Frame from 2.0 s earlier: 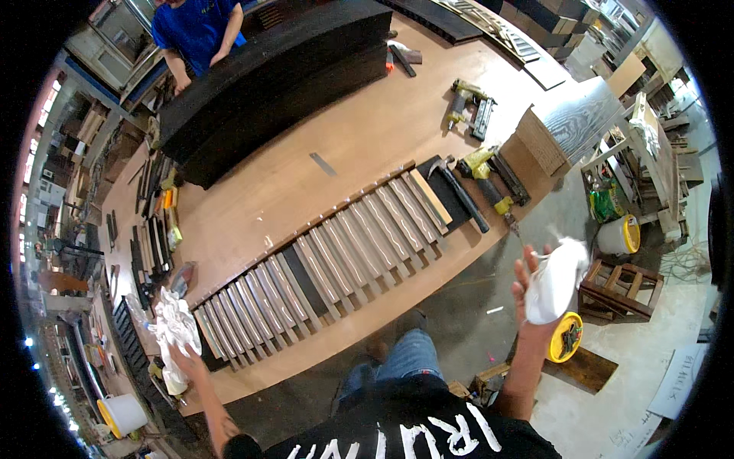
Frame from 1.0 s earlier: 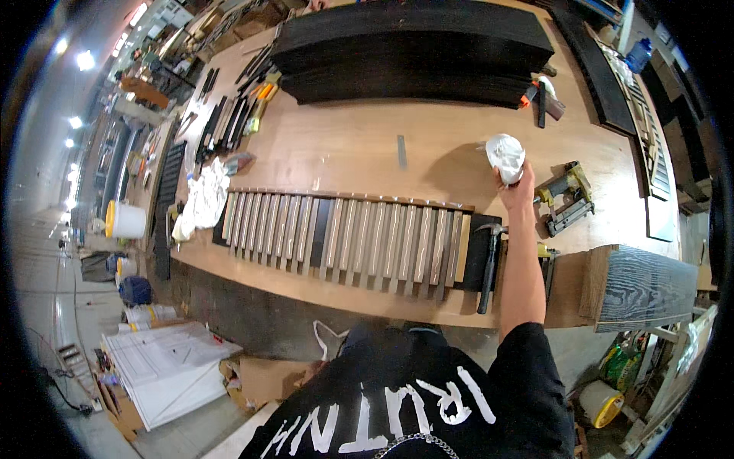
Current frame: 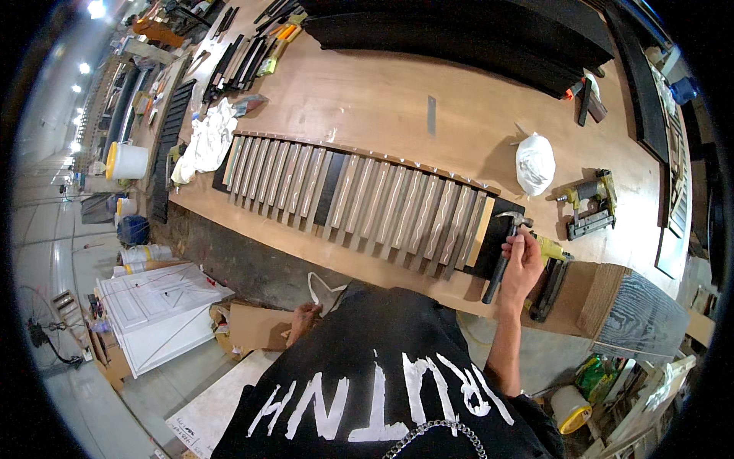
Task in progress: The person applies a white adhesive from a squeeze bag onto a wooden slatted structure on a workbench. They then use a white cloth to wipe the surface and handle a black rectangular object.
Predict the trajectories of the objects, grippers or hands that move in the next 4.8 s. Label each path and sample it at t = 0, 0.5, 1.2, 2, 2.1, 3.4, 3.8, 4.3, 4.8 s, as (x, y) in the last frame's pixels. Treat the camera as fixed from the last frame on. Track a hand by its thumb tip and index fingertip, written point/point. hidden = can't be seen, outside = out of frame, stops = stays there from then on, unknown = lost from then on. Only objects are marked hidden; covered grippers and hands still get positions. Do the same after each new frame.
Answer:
left hand: (316, 305)/(320, 310) (318, 312)/(320, 318) (393, 272)/(385, 259) (434, 183)/(449, 140) (435, 183)/(450, 140) (415, 164)/(424, 133) (411, 162)/(418, 131) (395, 156)/(406, 132) (382, 152)/(395, 128)
right hand: (521, 238)/(518, 231) (499, 278)/(496, 289) (456, 270)/(486, 252) (461, 273)/(485, 247) (461, 273)/(484, 247) (431, 258)/(485, 250) (423, 255)/(475, 246) (405, 249)/(460, 237) (390, 245)/(435, 221)

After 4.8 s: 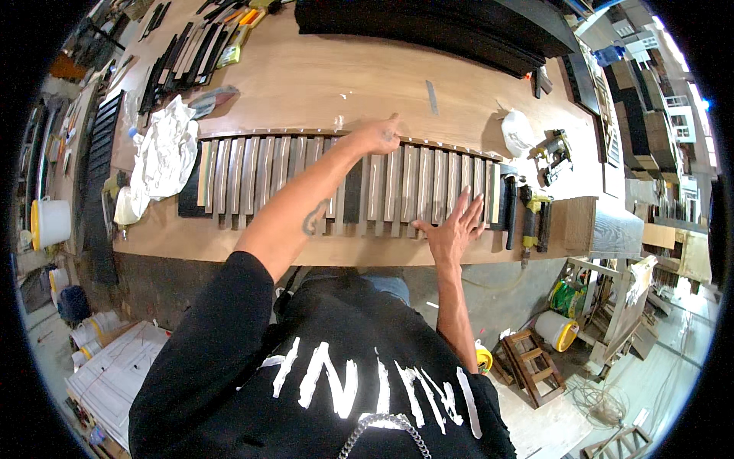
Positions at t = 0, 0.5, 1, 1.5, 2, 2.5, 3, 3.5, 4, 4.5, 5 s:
long black wood-grain panel: (618, 227) (618, 227) (618, 227) (621, 237) (609, 235) (592, 225) (424, 204) (326, 198) (313, 192) (309, 180) (306, 176)
left hand: (391, 138)/(394, 113) (386, 142)/(391, 119) (332, 171)/(329, 164) (311, 220)/(306, 235) (400, 241)/(386, 244) (495, 230)/(490, 221) (244, 216)/(266, 199) (240, 240)/(235, 224) (226, 221)/(227, 212) (229, 213)/(233, 204) (231, 212)/(234, 202)
right hand: (420, 225)/(469, 191) (409, 221)/(456, 183) (442, 227)/(451, 227) (589, 251)/(578, 258) (583, 246)/(577, 239) (552, 252)/(549, 241) (568, 268)/(562, 251) (514, 241)/(505, 228) (495, 243)/(489, 230) (488, 234)/(483, 222) (485, 232)/(480, 221)

